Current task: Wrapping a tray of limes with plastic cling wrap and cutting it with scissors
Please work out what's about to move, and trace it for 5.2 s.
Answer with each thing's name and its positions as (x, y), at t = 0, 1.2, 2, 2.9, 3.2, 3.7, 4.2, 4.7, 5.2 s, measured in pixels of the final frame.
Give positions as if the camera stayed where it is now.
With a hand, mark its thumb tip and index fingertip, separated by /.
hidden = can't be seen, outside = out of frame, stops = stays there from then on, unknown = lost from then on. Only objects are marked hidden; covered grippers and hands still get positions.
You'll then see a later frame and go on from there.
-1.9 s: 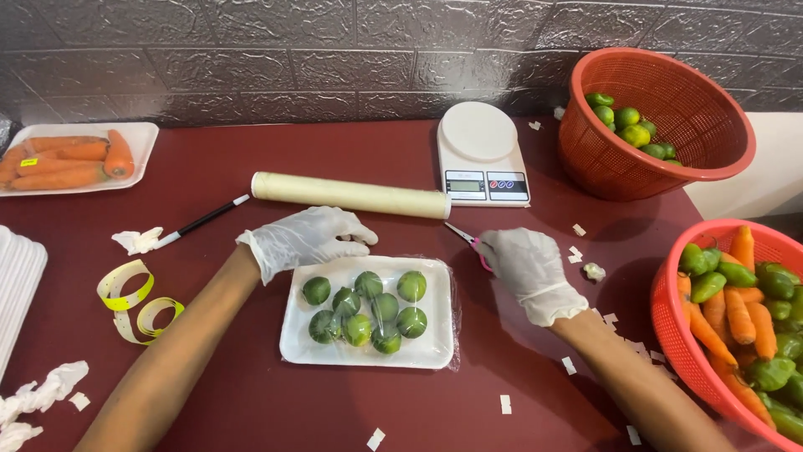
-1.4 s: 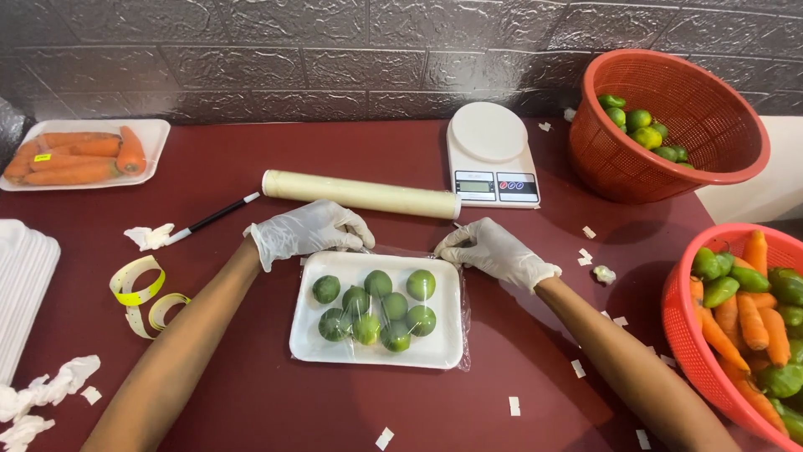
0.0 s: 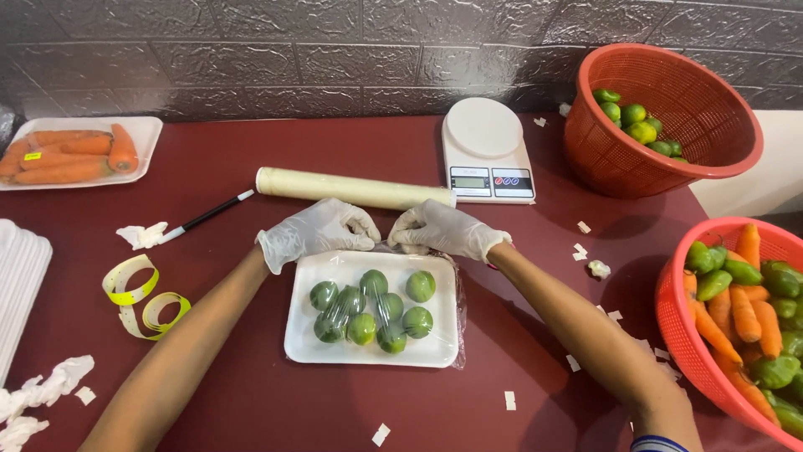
white foam tray of limes covered in cling film: (371, 309) (372, 312) (368, 313) (362, 318) (360, 317) (359, 318) (354, 318) (375, 347) (370, 345)
left hand: (372, 258)/(376, 247) (385, 266)/(386, 255) (388, 269)/(386, 258) (376, 272)/(372, 259) (371, 271)/(367, 258) (394, 276)/(388, 264) (384, 275)/(375, 262) (393, 280)/(382, 266) (389, 280)/(377, 265)
right hand: (391, 241)/(395, 247) (429, 256)/(425, 245) (410, 260)/(411, 256) (424, 258)/(421, 252) (428, 269)/(429, 257) (421, 253)/(423, 250) (415, 268)/(417, 259) (415, 267)/(418, 252) (425, 277)/(421, 268)

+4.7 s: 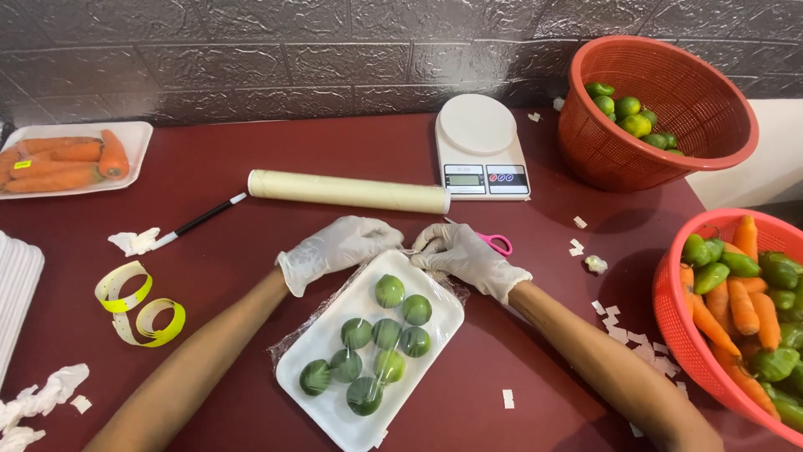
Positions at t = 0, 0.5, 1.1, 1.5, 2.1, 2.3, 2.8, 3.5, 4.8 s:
white foam tray of limes covered in cling film: (370, 348) (366, 345) (359, 349) (357, 343) (358, 340) (345, 324) (331, 338) (304, 321) (328, 335)
left hand: (387, 280)/(376, 266) (382, 279)/(371, 265) (385, 272)/(372, 257) (377, 271)/(363, 257) (372, 270)/(357, 255) (336, 262)/(321, 248) (379, 302)/(386, 299) (357, 274)/(359, 272) (357, 264)/(355, 263)
right hand: (409, 266)/(412, 251) (419, 276)/(415, 267) (406, 257)/(407, 258) (412, 260)/(413, 251) (411, 258)/(412, 231) (418, 244)/(421, 225) (404, 360)/(410, 350) (386, 275)/(384, 269) (387, 259)/(390, 239)

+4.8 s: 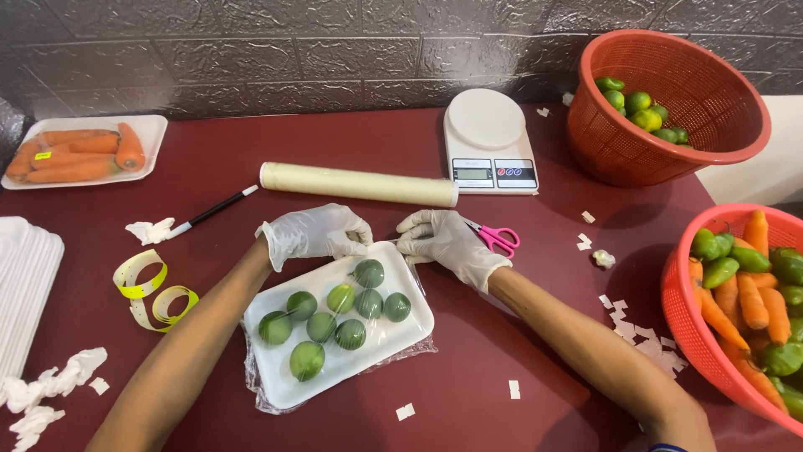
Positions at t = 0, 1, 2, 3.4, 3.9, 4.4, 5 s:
white foam tray of limes covered in cling film: (338, 324) (344, 332) (342, 336) (335, 337) (345, 342) (352, 347) (360, 356)
left hand: (366, 255)/(364, 255) (397, 241)/(394, 245) (403, 243)/(407, 229) (389, 255)/(401, 230) (384, 248)/(397, 224) (393, 247)/(406, 221) (415, 272)/(429, 241)
right hand: (395, 251)/(398, 231) (405, 274)/(409, 259) (406, 280)/(409, 263) (417, 282)/(416, 268) (417, 281)/(416, 273) (424, 284)/(422, 278) (411, 292)/(410, 277)

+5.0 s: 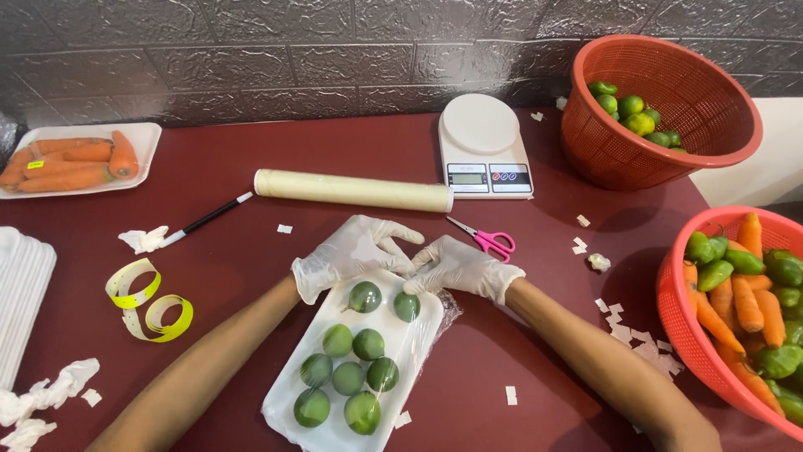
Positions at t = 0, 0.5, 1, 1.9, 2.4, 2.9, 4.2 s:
white foam tray of limes covered in cling film: (354, 363) (356, 361) (361, 361) (369, 357) (371, 353) (376, 344) (334, 302)
left hand: (409, 277)/(422, 246) (384, 257)/(387, 235) (404, 249)/(405, 221) (393, 255)/(390, 247) (401, 250)/(396, 237) (403, 240)/(399, 238) (396, 253)/(400, 260)
right hand: (405, 297)/(404, 282) (408, 299)/(411, 290) (388, 275)/(384, 265) (395, 269)/(398, 264) (397, 267)/(397, 260) (397, 245)/(399, 244) (404, 249)/(405, 252)

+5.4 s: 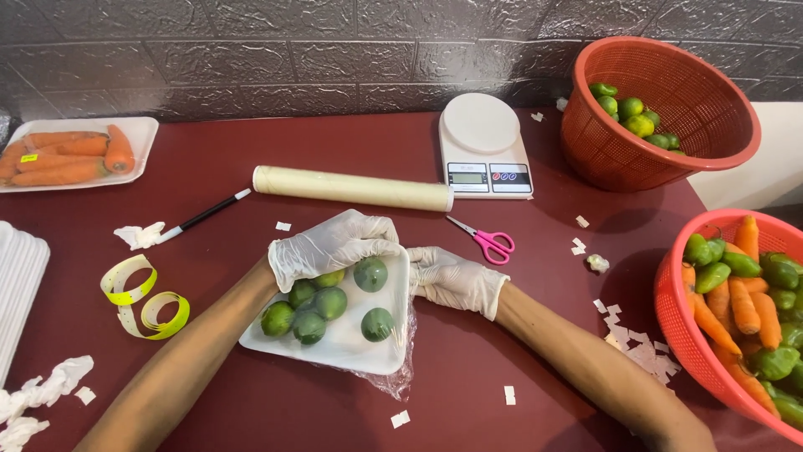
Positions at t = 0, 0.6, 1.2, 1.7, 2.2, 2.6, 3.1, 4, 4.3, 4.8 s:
white foam tray of limes covered in cling film: (333, 308) (334, 308) (333, 307) (358, 285) (304, 290) (302, 276) (299, 274) (312, 275) (313, 279) (307, 297)
left hand: (396, 255)/(390, 259) (399, 257)/(391, 252) (387, 218)/(393, 178) (374, 352)/(382, 271) (316, 302)/(297, 248) (298, 282)/(287, 241) (306, 283)/(293, 236) (309, 293)/(307, 249) (308, 295)/(305, 253) (300, 308)/(313, 270)
right hand: (398, 279)/(383, 261) (394, 270)/(386, 255) (394, 259)/(389, 239) (425, 245)/(420, 230) (358, 220)/(345, 232) (365, 237)/(357, 210) (370, 259)/(356, 209) (354, 258)/(354, 270) (349, 272)/(350, 282) (349, 301)/(341, 256)

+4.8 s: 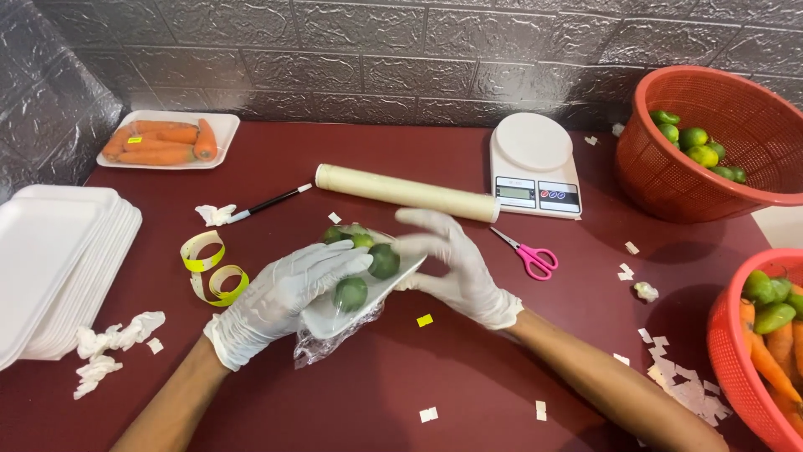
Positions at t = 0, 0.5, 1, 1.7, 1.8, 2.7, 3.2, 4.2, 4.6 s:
white foam tray of limes covered in cling film: (358, 279) (342, 293) (341, 290) (354, 264) (348, 248) (362, 260) (363, 281) (361, 277) (359, 272)
left hand: (350, 288)/(367, 254) (341, 302)/(365, 262) (343, 301)/(363, 264) (347, 286)/(350, 234) (342, 275)/(337, 227) (365, 286)/(350, 242) (355, 297)/(357, 252) (363, 288)/(373, 243) (368, 288)/(368, 245)
right hand: (393, 289)/(392, 246) (387, 308)/(391, 287) (385, 304)/(391, 286) (395, 266)/(417, 187) (404, 252)/(404, 218) (374, 279)/(378, 289) (376, 303)/(421, 187) (384, 296)/(380, 261) (386, 301)/(378, 259)

